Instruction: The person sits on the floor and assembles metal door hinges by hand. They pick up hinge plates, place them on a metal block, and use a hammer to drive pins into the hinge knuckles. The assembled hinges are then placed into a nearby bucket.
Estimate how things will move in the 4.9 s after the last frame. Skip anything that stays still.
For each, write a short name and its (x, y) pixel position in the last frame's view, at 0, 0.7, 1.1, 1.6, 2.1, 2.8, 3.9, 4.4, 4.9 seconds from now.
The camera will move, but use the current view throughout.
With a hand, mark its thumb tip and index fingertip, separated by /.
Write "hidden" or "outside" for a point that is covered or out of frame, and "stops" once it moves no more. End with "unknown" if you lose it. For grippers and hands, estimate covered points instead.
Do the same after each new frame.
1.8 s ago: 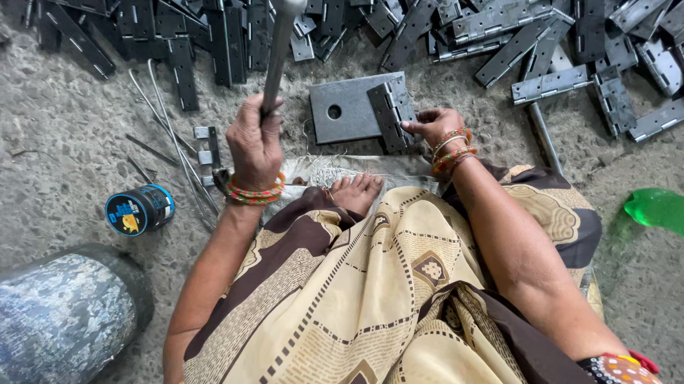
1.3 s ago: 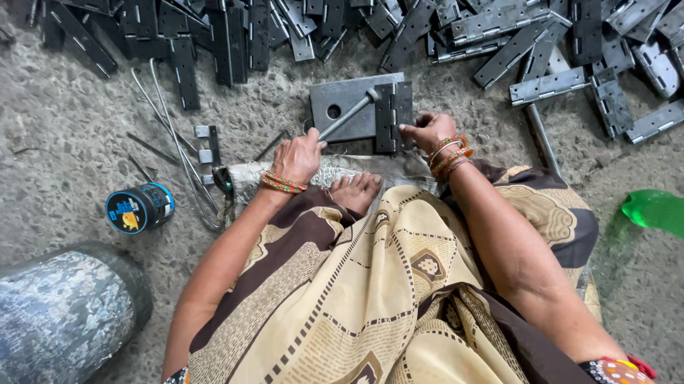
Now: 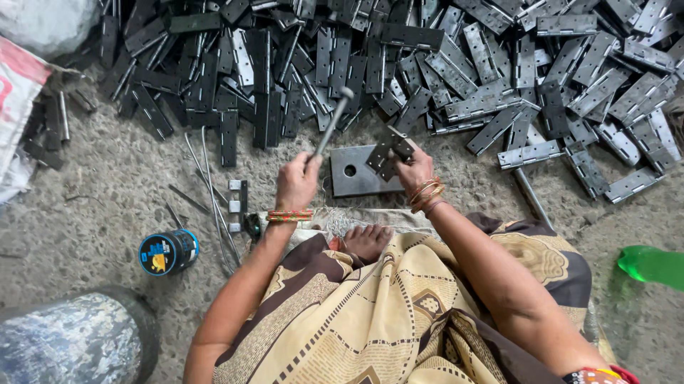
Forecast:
long steel bolt used as a hammer: (329, 130) (383, 149) (366, 135) (343, 114) (357, 161) (345, 156) (270, 177) stops
dark steel door hinge: (389, 155) (392, 149) (380, 152) (370, 158) (367, 166) (356, 170) (409, 180) (373, 138) (373, 138)
dark steel door hinge: (260, 60) (260, 60) (260, 60) (260, 60) (260, 60) (260, 60) hidden (283, 56) (241, 55)
left hand: (319, 156)/(318, 162) (360, 175)/(359, 162) (151, 206)/(167, 189) (325, 146)/(324, 130) (346, 186)/(342, 165) (337, 181)/(333, 163) (294, 103)/(298, 83) (295, 103)/(294, 101) (256, 98)/(235, 95)
right hand: (391, 157)/(396, 149) (382, 150)/(381, 136) (376, 155)/(373, 140) (375, 158)/(371, 143) (376, 162)/(378, 161) (371, 168)/(370, 153) (450, 174)/(452, 166) (421, 156)/(425, 140) (385, 172)/(384, 161)

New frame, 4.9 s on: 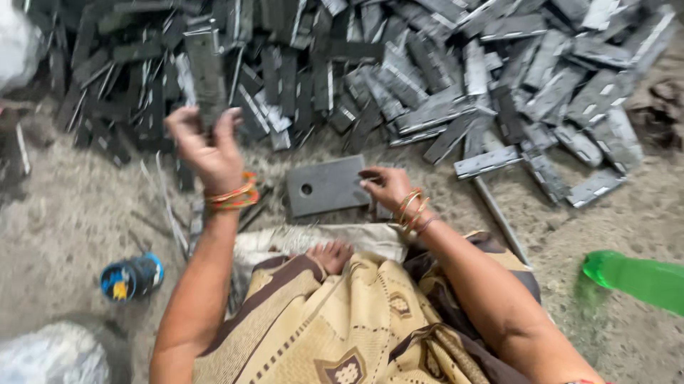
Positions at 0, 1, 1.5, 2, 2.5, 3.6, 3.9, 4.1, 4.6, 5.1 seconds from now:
long steel bolt used as a hammer: (254, 209) (254, 209) (254, 209) (254, 209) (254, 209) (254, 179) (274, 137) (166, 69) (350, 132) (346, 140)
dark steel door hinge: (206, 77) (346, 175) (339, 184) (302, 120) (309, 168) (359, 155) (364, 154) (364, 154) (359, 154) (358, 156)
left hand: (228, 115)/(205, 114) (335, 190)/(337, 191) (328, 188)/(330, 192) (299, 145)/(305, 139) (309, 185)/(313, 194) (240, 194)/(234, 181) (256, 158)/(252, 155) (209, 155)/(193, 137) (322, 167)/(321, 147) (317, 175)/(321, 151)
right hand: (363, 184)/(362, 172) (348, 180)/(350, 168) (352, 182)/(352, 178) (381, 148)/(370, 147) (366, 166)/(363, 154) (353, 162)/(349, 150) (354, 162)/(349, 149) (354, 163)/(348, 149) stops

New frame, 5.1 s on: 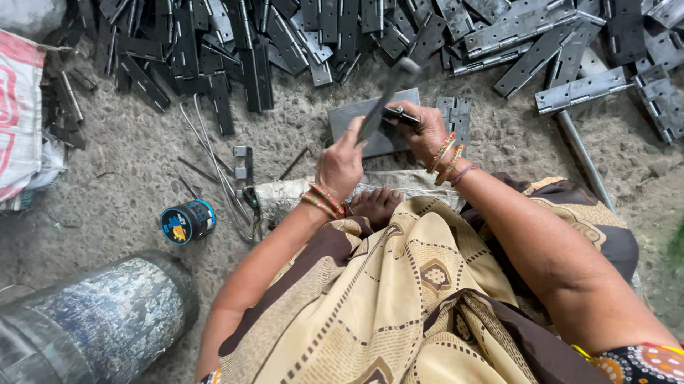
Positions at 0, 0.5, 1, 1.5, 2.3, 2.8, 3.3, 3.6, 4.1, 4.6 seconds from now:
long steel bolt used as a hammer: (379, 107) (275, 153) (265, 168) stops
dark steel door hinge: (400, 116) (428, 141) (422, 140) (413, 146) (406, 124) stops
dark steel door hinge: (256, 78) (256, 78) (256, 78) (267, 102) (183, 74) (378, 138) (376, 144) (378, 144) (381, 122) (339, 120)
left hand: (354, 139)/(357, 112) (272, 167)/(273, 155) (265, 115)/(239, 99) (273, 135)/(262, 134) (229, 88)/(193, 81) (362, 161)/(360, 148) (360, 156)/(358, 152) (357, 152)/(359, 153) (341, 150)/(341, 142) (314, 125)/(302, 112)
right hand: (397, 121)/(385, 108) (440, 128)/(451, 123) (450, 122)/(455, 110) (437, 117)/(443, 101) (387, 137)/(384, 131) (377, 139)/(380, 136) (372, 145)/(376, 141) (376, 145)/(376, 139) (385, 127)/(385, 122) (377, 147)/(368, 132)

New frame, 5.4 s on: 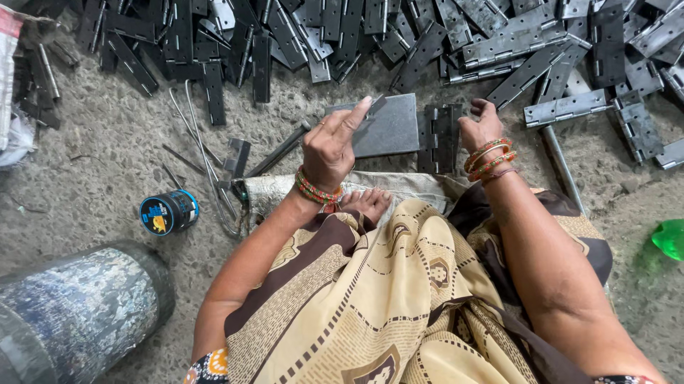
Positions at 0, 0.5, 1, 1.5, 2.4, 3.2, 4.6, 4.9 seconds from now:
dark steel door hinge: (439, 139) (441, 134) (416, 171) hidden hidden hidden hidden hidden
dark steel door hinge: (363, 119) (362, 107) (413, 137) (437, 152) (349, 151) hidden hidden hidden
dark steel door hinge: (262, 68) (262, 68) (262, 68) (262, 68) (262, 68) (262, 68) (292, 101) (415, 121)
left hand: (339, 131)/(363, 103) (345, 111)/(347, 81) (393, 124)/(402, 97) (429, 131)/(440, 108) (352, 168)/(351, 162) (398, 202)/(403, 183) (302, 108)/(304, 111) (385, 143)/(381, 130)
right hand: (461, 121)/(477, 103) (443, 136)/(465, 125) (458, 119)/(454, 112) (468, 114)/(431, 139) (410, 140)/(396, 132) (417, 135)/(412, 129) (398, 137)/(392, 132) (417, 115)/(409, 114)

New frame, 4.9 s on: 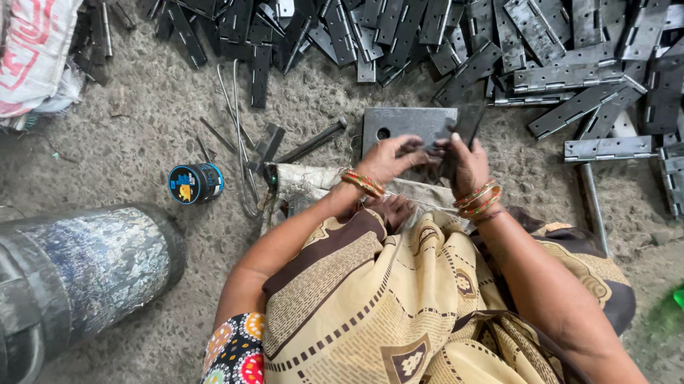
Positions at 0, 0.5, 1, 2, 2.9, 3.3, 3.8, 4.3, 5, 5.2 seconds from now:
long steel bolt used as a hammer: (310, 144) (316, 142) (324, 120) (459, 63) outside (422, 119) (390, 70) (399, 133) (142, 132) (486, 101)
dark steel door hinge: (460, 139) (487, 131) (471, 127) (461, 123) (453, 119) (440, 125) (456, 135) (453, 143) (452, 123) (454, 123)
left hand: (422, 156)/(419, 143) (297, 158)/(293, 141) (315, 129)/(304, 129) (424, 91)/(425, 77) (367, 41)/(368, 15) (398, 146)/(384, 148) (378, 120)/(375, 116) (378, 154)/(366, 156) (252, 146)/(244, 95) (431, 130)/(443, 112)
right hand: (458, 133)/(449, 131) (482, 122)/(489, 122) (449, 137)/(477, 125) (450, 139)/(465, 131) (450, 137)/(460, 124) (473, 122)/(479, 112) (457, 145)/(477, 138) (450, 152)/(461, 150) (443, 132)/(447, 122) (441, 133)/(446, 122)

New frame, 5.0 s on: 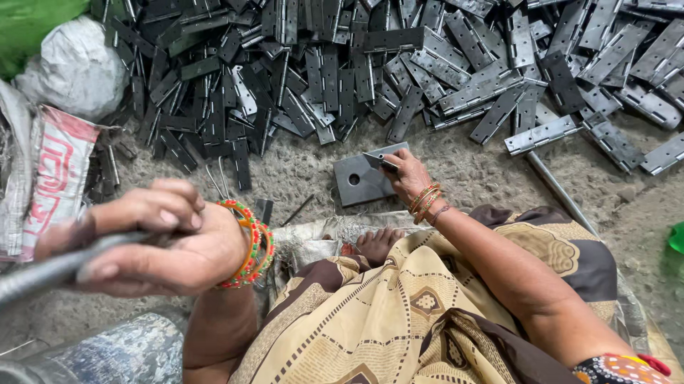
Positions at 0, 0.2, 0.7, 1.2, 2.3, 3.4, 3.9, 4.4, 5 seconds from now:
long steel bolt used as a hammer: (53, 269) (366, 146) (42, 209) (348, 135) (60, 264) (311, 179) stops
dark steel door hinge: (381, 162) (382, 161) (383, 163) (376, 164) (373, 165) (379, 181) (333, 184) hidden hidden
left hand: (139, 253)/(133, 218) (345, 179)/(348, 162) (130, 216)/(112, 177) (329, 163)/(329, 153) (241, 211)/(216, 192) (380, 200)/(376, 186) (345, 200)/(345, 197) (381, 231)/(383, 212) (228, 141)/(229, 146)
right hand: (383, 170)/(383, 161) (381, 171)/(382, 161) (385, 167)/(382, 156) (379, 171)/(376, 159) (379, 172)/(372, 158) (377, 184)/(379, 184) (379, 181)/(377, 178) (385, 177)/(383, 170) (411, 176)/(410, 170)

